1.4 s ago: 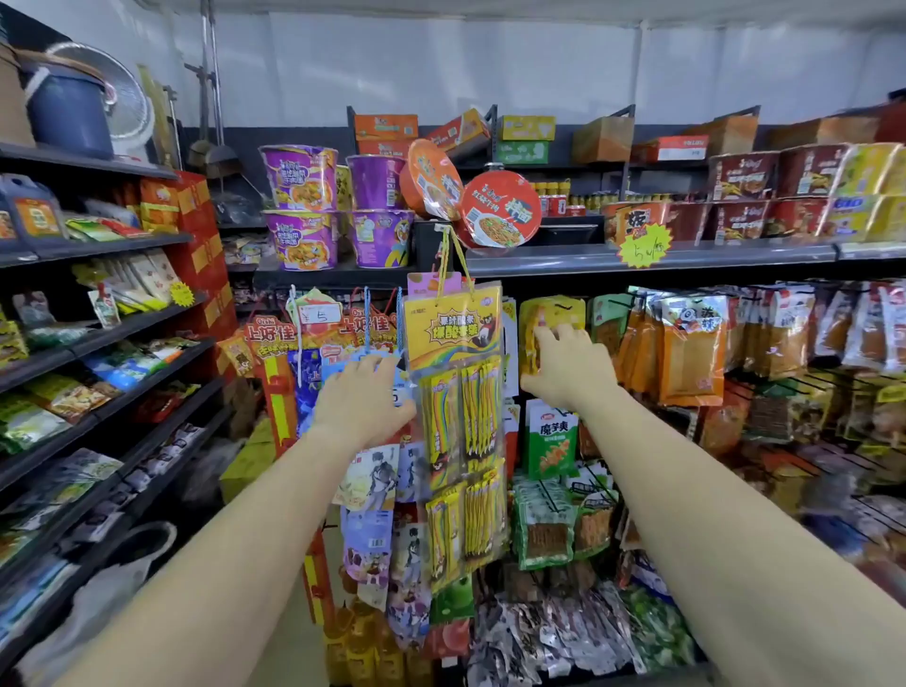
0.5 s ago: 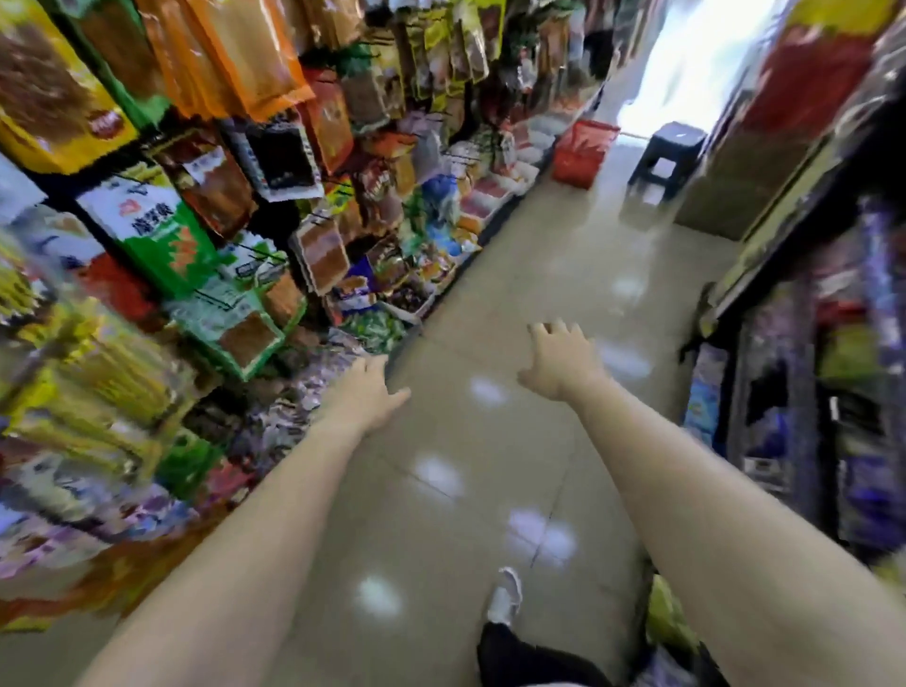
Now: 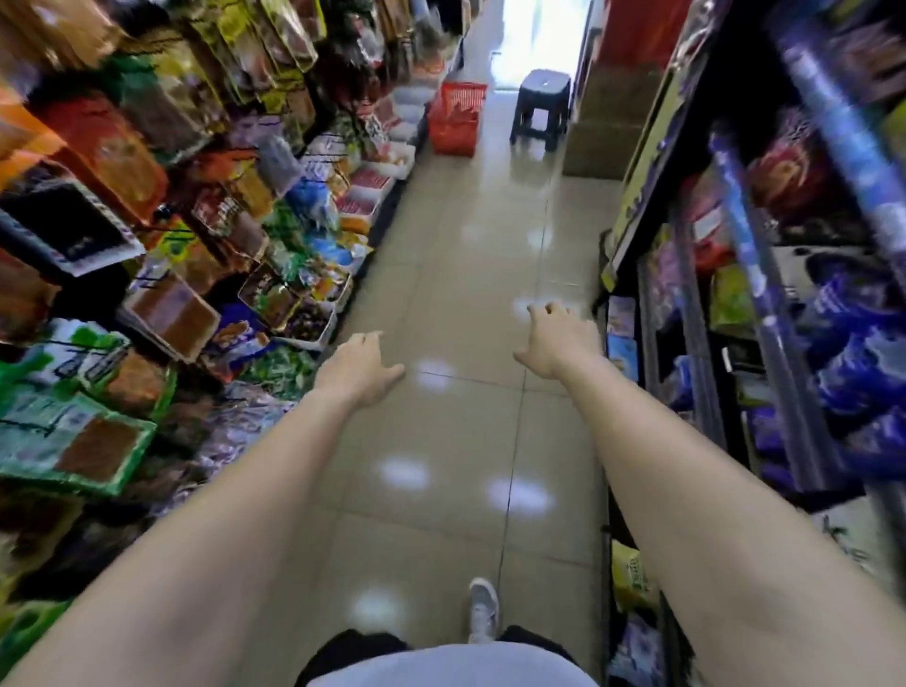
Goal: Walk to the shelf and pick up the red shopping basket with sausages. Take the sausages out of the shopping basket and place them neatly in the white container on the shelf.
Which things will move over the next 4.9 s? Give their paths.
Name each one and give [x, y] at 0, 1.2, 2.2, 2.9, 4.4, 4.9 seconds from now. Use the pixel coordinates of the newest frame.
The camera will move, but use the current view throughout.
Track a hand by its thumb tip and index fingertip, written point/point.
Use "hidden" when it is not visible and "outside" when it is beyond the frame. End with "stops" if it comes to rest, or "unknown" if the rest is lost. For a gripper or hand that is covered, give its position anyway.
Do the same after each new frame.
left hand: [401, 367]/[378, 336] [427, 88]/[421, 82] outside outside [458, 64]/[457, 72] [469, 96]/[463, 105]
right hand: [513, 351]/[534, 318] [483, 95]/[499, 86] outside outside [463, 61]/[455, 68] [474, 93]/[466, 97]

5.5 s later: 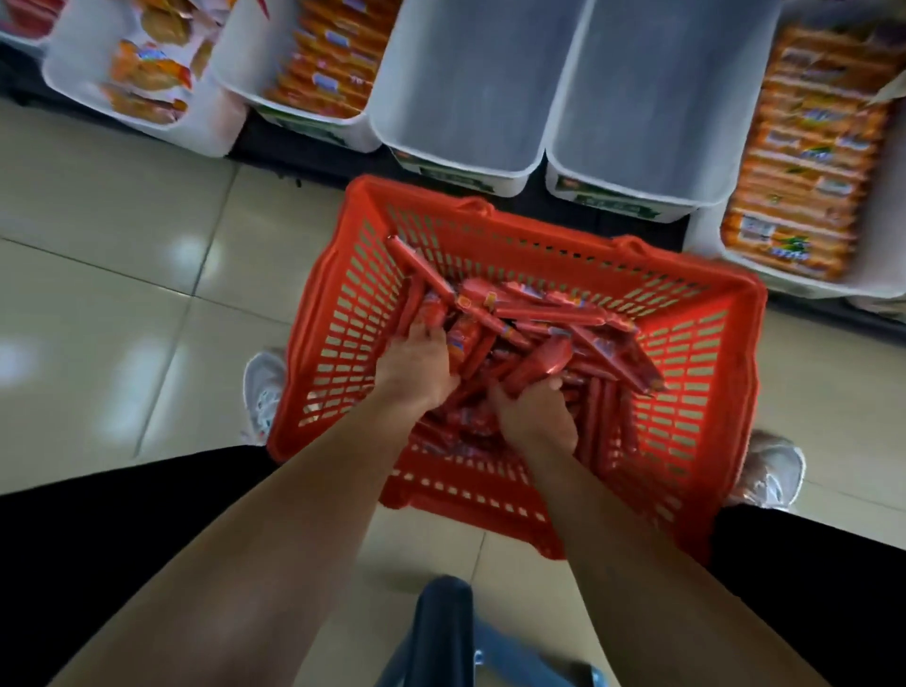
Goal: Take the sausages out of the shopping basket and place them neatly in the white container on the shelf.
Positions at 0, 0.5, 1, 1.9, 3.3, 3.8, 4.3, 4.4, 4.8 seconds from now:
thick red sausage: [462, 340] [467, 364] [436, 293] [456, 101] stops
thick red sausage: [535, 365] [548, 385] [548, 334] [499, 80] [500, 109] stops
pair of thin red sausages: hidden hidden hidden hidden hidden [552, 306] [548, 331] [546, 342] [531, 338]
left hand: [459, 378]/[435, 332] [489, 417]/[435, 380] [432, 355]/[411, 318] [372, 114]/[371, 96] [444, 386]/[414, 325] [484, 362]/[487, 308] [501, 373]/[482, 338] [488, 377]/[479, 346] [508, 373]/[482, 372]
right hand: [490, 380]/[551, 388] [520, 418]/[552, 395] [544, 395]/[574, 327] [496, 110]/[521, 86] [492, 390]/[512, 364] [564, 359]/[592, 306] [562, 367]/[581, 347] [559, 399]/[576, 353] [540, 355]/[563, 355]

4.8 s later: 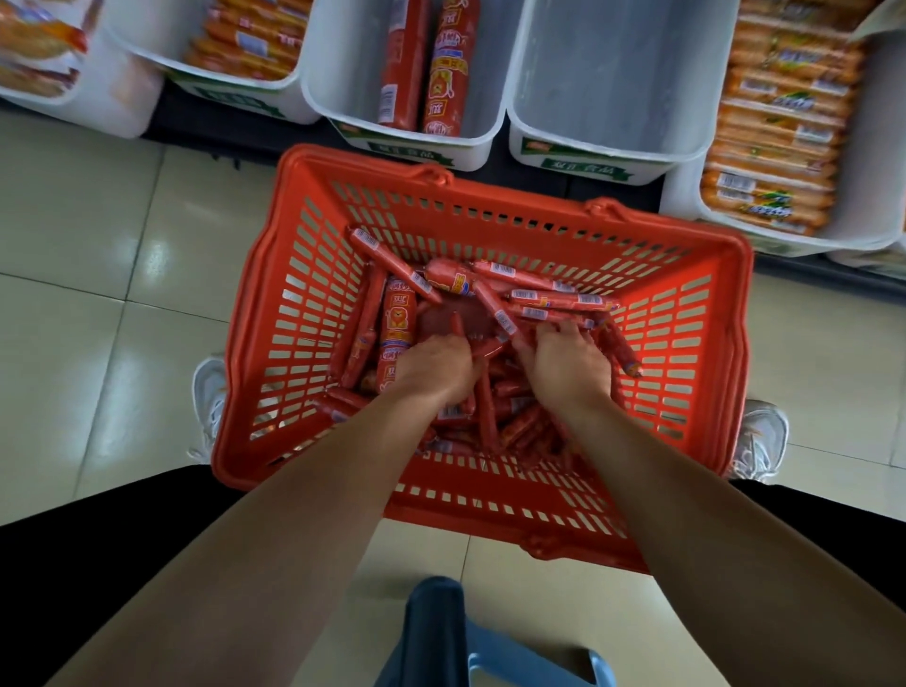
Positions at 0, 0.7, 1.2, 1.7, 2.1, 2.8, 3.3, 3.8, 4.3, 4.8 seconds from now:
thick red sausage: [396, 333] [396, 333] [396, 333] [396, 333] [396, 333] [396, 333] [396, 333] [397, 307] [385, 336] [386, 331]
thick red sausage: [457, 279] [457, 279] [457, 279] [457, 279] [457, 279] [457, 279] [457, 279] [457, 279] [445, 289] [471, 311]
pair of thin red sausages: [486, 348] [485, 347] [458, 330] [430, 138] [449, 35] [601, 80] [600, 64] stops
pair of thin red sausages: [504, 319] [519, 374] [565, 349] [664, 27] [573, 105] [599, 98] stops
left hand: [482, 359]/[454, 359] [477, 378]/[444, 354] [461, 369]/[453, 358] [444, 151]/[435, 188] [459, 41]/[450, 51] [607, 97]/[605, 57] [454, 379]/[442, 359] [432, 371]/[384, 306] [391, 368]/[379, 321] [390, 361]/[380, 314]
right hand: [516, 337]/[539, 335] [515, 416]/[535, 400] [566, 391]/[567, 366] [666, 63]/[675, 68] [603, 78]/[601, 57] [709, 165]/[707, 137] [576, 363]/[579, 320] [474, 321]/[469, 275] [442, 334]/[451, 275] [469, 337]/[470, 292]

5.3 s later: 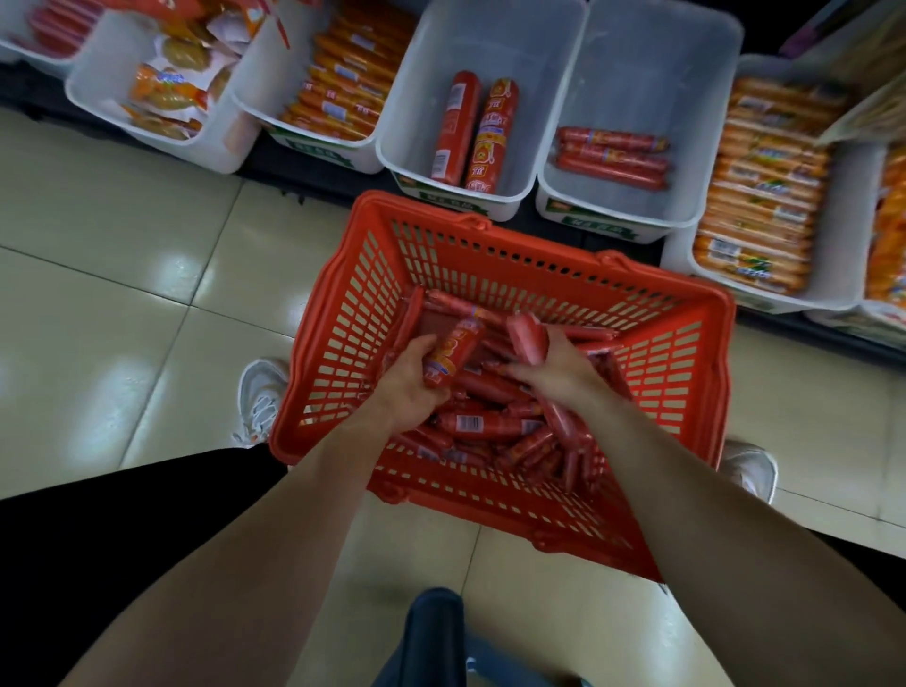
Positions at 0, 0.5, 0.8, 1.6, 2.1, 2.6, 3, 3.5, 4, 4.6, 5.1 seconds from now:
thick red sausage: [452, 353] [457, 363] [436, 301] [428, 123] stops
thick red sausage: [529, 341] [522, 380] [539, 354] [506, 101] [483, 123] stops
thick red sausage: [488, 387] [488, 387] [488, 387] [488, 387] [488, 387] [488, 387] [488, 387] [482, 383] [486, 410] [414, 309] [426, 103]
thick red sausage: [484, 424] [484, 424] [484, 424] [484, 424] [484, 424] [484, 424] [476, 425] [518, 368] [495, 380] [531, 322] [552, 213]
left hand: [446, 391]/[434, 335] [467, 393]/[446, 371] [427, 352]/[418, 310] [399, 152]/[388, 127] [387, 231]/[388, 202] [441, 397]/[428, 370] [458, 389]/[450, 358] [471, 384]/[460, 357] [482, 422]/[468, 393] [402, 349]/[395, 297] [425, 113]/[393, 79]
right hand: [505, 365]/[532, 330] [527, 397]/[539, 369] [539, 398]/[550, 388] [489, 121]/[516, 85] [504, 257]/[500, 227] [524, 421]/[528, 397] [486, 443]/[483, 402] [514, 395]/[541, 375] [513, 404]/[523, 374] [537, 355]/[552, 347] [538, 259]/[563, 213]

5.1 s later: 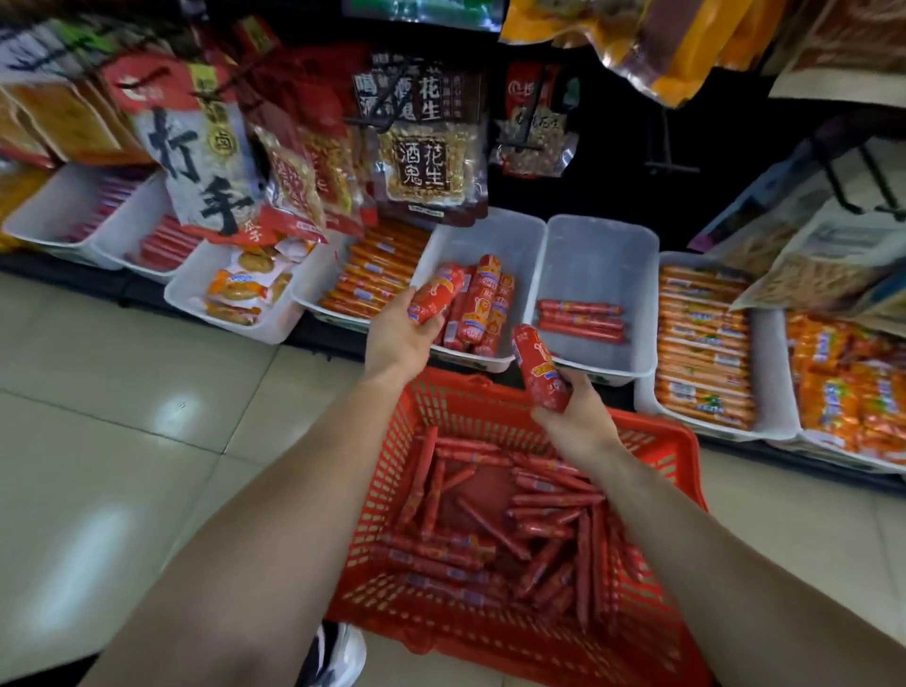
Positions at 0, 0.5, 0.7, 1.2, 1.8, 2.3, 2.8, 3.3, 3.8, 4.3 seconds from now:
thick red sausage: [539, 368] [504, 301] [490, 304] stops
handful of thin red sausages: hidden hidden [430, 482] [430, 482] [436, 465] [435, 456] [449, 464] [464, 469] [468, 471] [454, 472]
handful of thin red sausages: hidden hidden [544, 504] [544, 504] [522, 503] [527, 501] [522, 503] [522, 496] [521, 491] [534, 472]
left hand: [441, 315]/[417, 291] [407, 366]/[397, 342] [413, 391]/[406, 365] [452, 527]/[442, 505] [434, 491]/[425, 489] [454, 515]/[414, 455] [461, 509]/[437, 476] [468, 502]/[447, 470] [480, 499]/[460, 486] [466, 508]/[455, 488]
right hand: [532, 414]/[548, 375] [499, 333]/[501, 321] [523, 390]/[518, 378] [558, 532]/[564, 507] [533, 515]/[538, 501] [532, 538]/[549, 457] [531, 542]/[543, 462] [534, 536]/[541, 483] [524, 525]/[542, 490] [525, 511]/[545, 483]

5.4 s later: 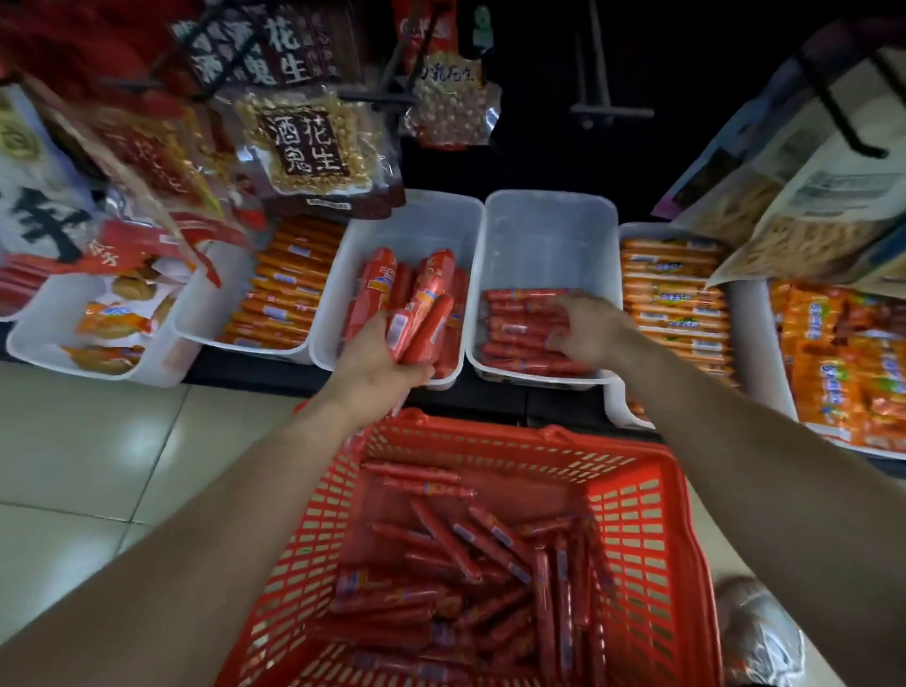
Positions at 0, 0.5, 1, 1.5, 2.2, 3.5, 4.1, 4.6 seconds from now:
handful of thin red sausages: [419, 323] [570, 323] [566, 325] [561, 328] [535, 328] stops
handful of thin red sausages: [527, 320] [547, 299] [545, 291] [563, 294] [537, 299] [537, 299] [537, 299] hidden
left hand: [432, 368]/[414, 326] [552, 343]/[567, 315] [575, 346]/[559, 293] [573, 344]/[553, 275] [530, 373]/[520, 332] [421, 646]/[402, 568] [411, 647]/[394, 582] outside/[412, 611]
right hand: [549, 339]/[545, 304] [632, 370]/[627, 359] [623, 359]/[623, 344] [623, 357]/[623, 345] [638, 380]/[651, 356] [524, 601]/[542, 538] [490, 681]/[524, 582] [512, 659]/[518, 567]

